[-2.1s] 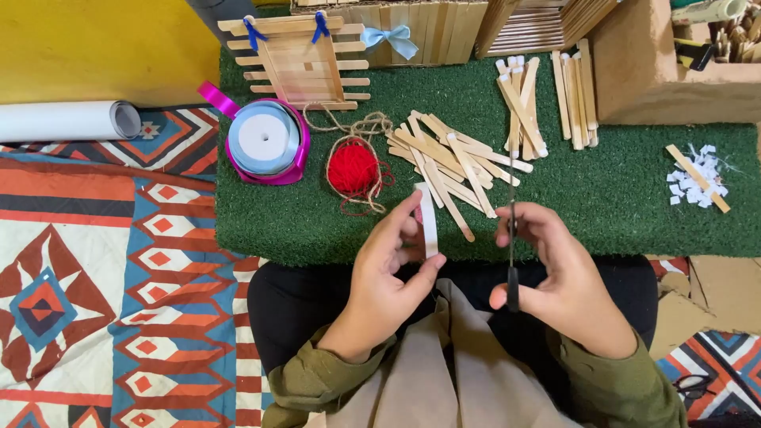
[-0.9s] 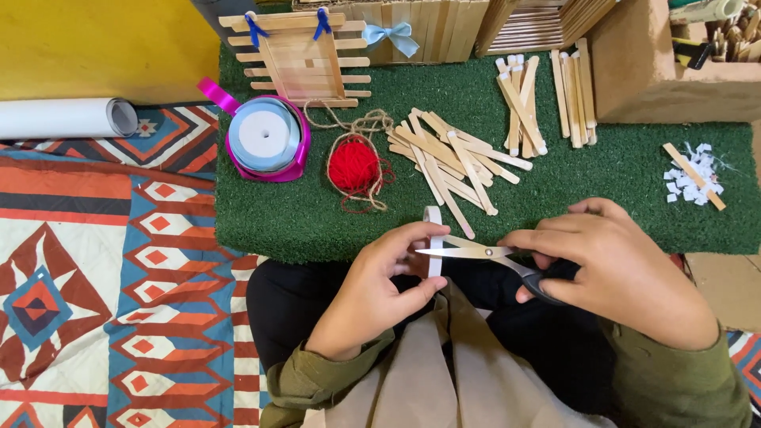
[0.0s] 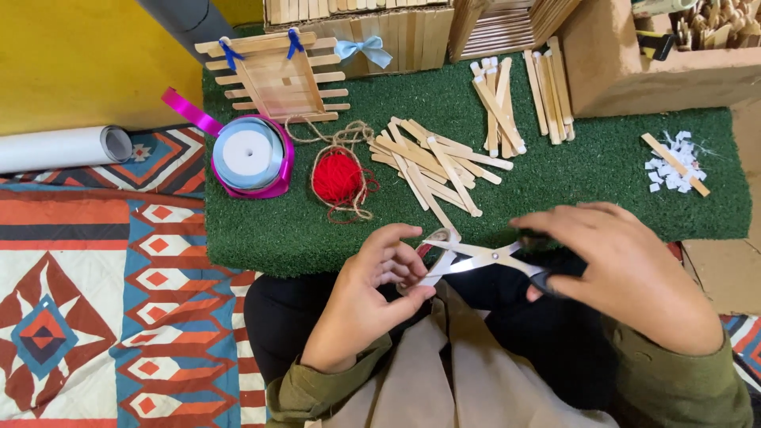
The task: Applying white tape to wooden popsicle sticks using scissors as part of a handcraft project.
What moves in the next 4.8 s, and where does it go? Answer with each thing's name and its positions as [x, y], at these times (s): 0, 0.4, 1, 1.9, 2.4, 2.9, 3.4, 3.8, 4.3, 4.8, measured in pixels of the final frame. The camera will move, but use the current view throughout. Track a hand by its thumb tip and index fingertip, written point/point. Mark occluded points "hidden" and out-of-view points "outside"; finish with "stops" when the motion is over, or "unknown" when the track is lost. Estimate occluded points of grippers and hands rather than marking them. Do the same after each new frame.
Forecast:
white tape roll: [438, 258] [429, 251] [430, 252] [465, 285] [329, 225] [319, 210] stops
black-handled scissors: [495, 256] [566, 187] [564, 189] stops
wooden popsicle stick: [433, 203] [433, 203] [433, 203] [433, 203] [440, 202] [451, 215] [433, 247] [449, 245] [452, 250] [473, 324]
pale popsicle stick: hidden [477, 75] [513, 84] stops
small piece of white tape: hidden hidden hidden hidden hidden [484, 231] [475, 226] [450, 227] [462, 252] [474, 278]
left hand: [427, 296]/[418, 231] [427, 292]/[417, 229] [430, 290]/[422, 229] [462, 321]/[460, 227] [363, 251]/[259, 210] [410, 225]/[364, 192] [439, 253]/[431, 233] [448, 256]/[452, 244] [451, 256]/[458, 254] [469, 323]/[479, 318]
right hand: [543, 293]/[519, 224] [563, 227]/[595, 199] [576, 242]/[593, 213] [458, 243]/[462, 237] [467, 236]/[469, 222] [464, 259]/[486, 233] [483, 232]/[477, 226] [454, 230]/[453, 236] [456, 239]/[471, 234] [469, 283]/[454, 282]

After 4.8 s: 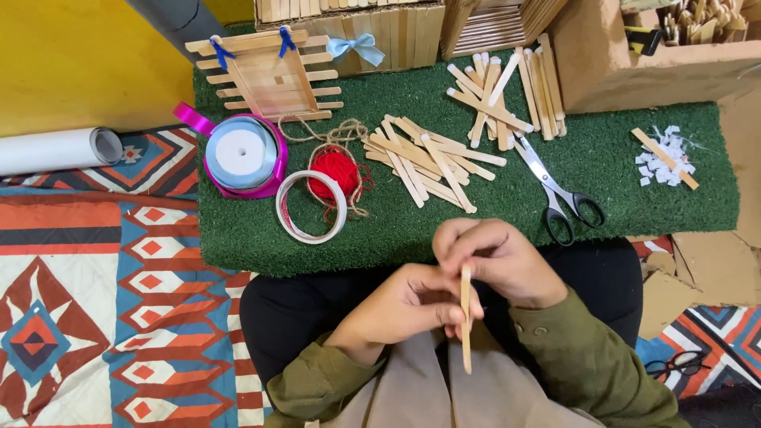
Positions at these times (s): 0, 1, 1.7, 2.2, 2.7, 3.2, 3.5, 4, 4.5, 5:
white tape roll: [312, 207] [289, 201] [336, 207] [385, 220] [412, 247] [422, 253] [428, 252] [443, 263] [446, 260] [441, 265]
black-handled scissors: [549, 183] [544, 183] [565, 210] [557, 234] [466, 252] [465, 257] [468, 257] [486, 270] [488, 270] [534, 251]
wooden popsicle stick: [466, 319] [453, 182] stops
left hand: [462, 317]/[471, 313] [317, 214]/[305, 192] [353, 240]/[334, 220] [398, 259]/[383, 220] [418, 293]/[413, 243] [424, 297]/[428, 250] [427, 297]/[431, 254] [436, 307]/[443, 243] [440, 302]/[448, 267] [432, 308]/[443, 257]
right hand: [461, 277]/[447, 277] [561, 188]/[559, 178] [602, 251]/[588, 214] [600, 275]/[577, 225] [505, 297]/[482, 241] [513, 291]/[487, 255] [520, 286]/[494, 249] [537, 312]/[503, 251] [537, 310]/[503, 244] [544, 317]/[547, 243]

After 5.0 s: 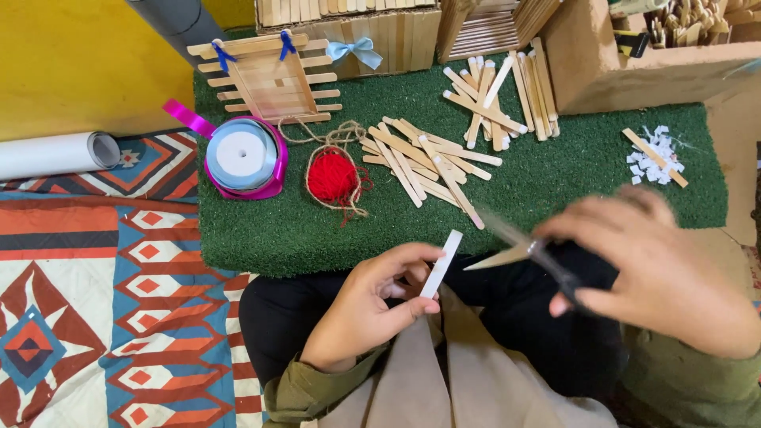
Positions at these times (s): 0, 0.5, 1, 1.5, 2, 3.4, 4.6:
white tape roll: [440, 265] [437, 261] [440, 265] [437, 254] [412, 243] [423, 272] [434, 273]
black-handled scissors: [533, 250] [493, 269] [489, 266] [487, 262] [500, 238] [468, 271] [549, 182]
left hand: [431, 308]/[442, 257] [437, 306]/[446, 263] [437, 314]/[451, 256] [435, 301]/[438, 239] [412, 256]/[412, 235] [428, 293]/[435, 271] [433, 273]/[443, 238]
right hand: [543, 315]/[544, 241] [534, 308]/[510, 259] [529, 304]/[506, 253] [522, 297]/[500, 249] [515, 286]/[511, 228] [521, 288]/[486, 261] [538, 214]/[530, 193]

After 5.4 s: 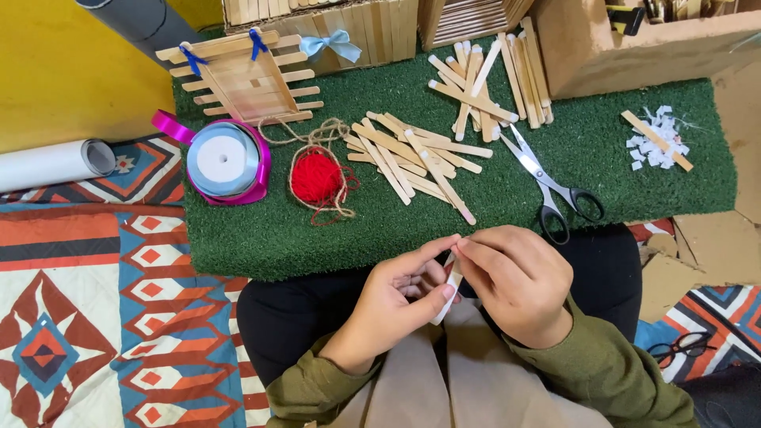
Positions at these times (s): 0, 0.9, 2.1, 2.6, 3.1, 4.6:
white tape roll: [448, 288] [284, 221] [284, 221] [284, 221] [284, 221] [230, 219]
wooden popsicle stick: [440, 177] [433, 212] [407, 230] [422, 242] [414, 243] [471, 94]
left hand: [448, 291]/[455, 243] [425, 245]/[411, 217] [431, 240]/[437, 242] [446, 261]/[453, 262] [435, 257]/[437, 250] [245, 236]/[232, 219]
right hand: [461, 236]/[460, 243] [459, 240]/[483, 215] [444, 249]/[452, 246] [453, 277]/[455, 266] [435, 273]/[439, 247] [513, 115]/[515, 109]

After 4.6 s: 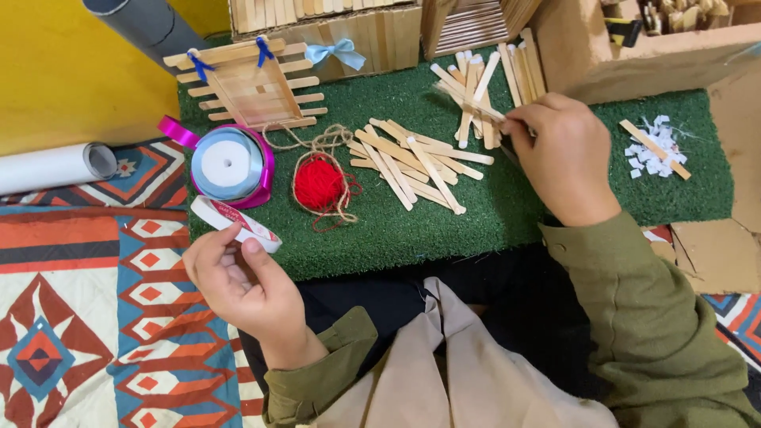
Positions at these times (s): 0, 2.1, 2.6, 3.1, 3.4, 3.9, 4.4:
white tape roll: [235, 224] [395, 229] [395, 236] [392, 237] [392, 240] [387, 240] [383, 243]
wooden popsicle stick: [472, 102] [482, 103] [465, 118] [472, 109] hidden hidden hidden
pale popsicle stick: [485, 77] [485, 77] [485, 77] [485, 77] [483, 104] [480, 98] [480, 98]
left hand: [249, 240]/[237, 224] [376, 243]/[376, 221] [378, 246]/[379, 227] [377, 245]/[377, 226] [373, 241]/[380, 228] [378, 248]/[378, 229] [387, 252]/[379, 221]

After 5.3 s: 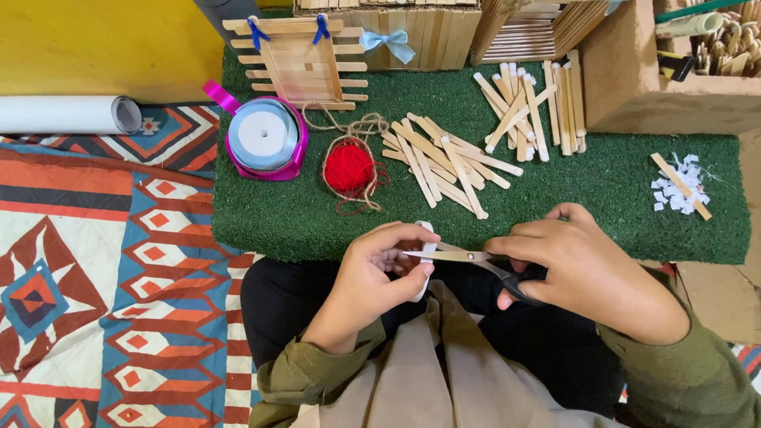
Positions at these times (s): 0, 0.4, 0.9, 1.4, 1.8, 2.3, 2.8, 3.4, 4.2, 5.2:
white tape roll: [423, 259] [427, 264] [434, 259] [448, 272] [436, 266] [385, 216] [410, 215] [412, 206] stops
black-handled scissors: [473, 257] [473, 259] [484, 268] [500, 270] [527, 249] [555, 209] [565, 206] stops
wooden popsicle stick: [464, 177] [464, 177] [464, 177] [464, 177] [464, 177] [464, 177] [464, 177] [467, 176] [443, 197] [426, 196]
left hand: [427, 274]/[434, 244] [430, 280]/[441, 253] [435, 288]/[449, 265] [440, 299]/[464, 261] [434, 284]/[444, 238] [393, 242]/[384, 199] [442, 237]/[439, 196] [452, 222]/[456, 199] [478, 255]/[483, 222] [463, 254]/[486, 225]
right hand: [520, 290]/[489, 257] [522, 288]/[492, 263] [523, 306]/[497, 250] [522, 319]/[509, 250] [533, 306]/[540, 231] [574, 245]/[593, 199] [590, 244]/[596, 203] [485, 215]/[499, 208] [477, 228]/[474, 219] [482, 231]/[468, 226]

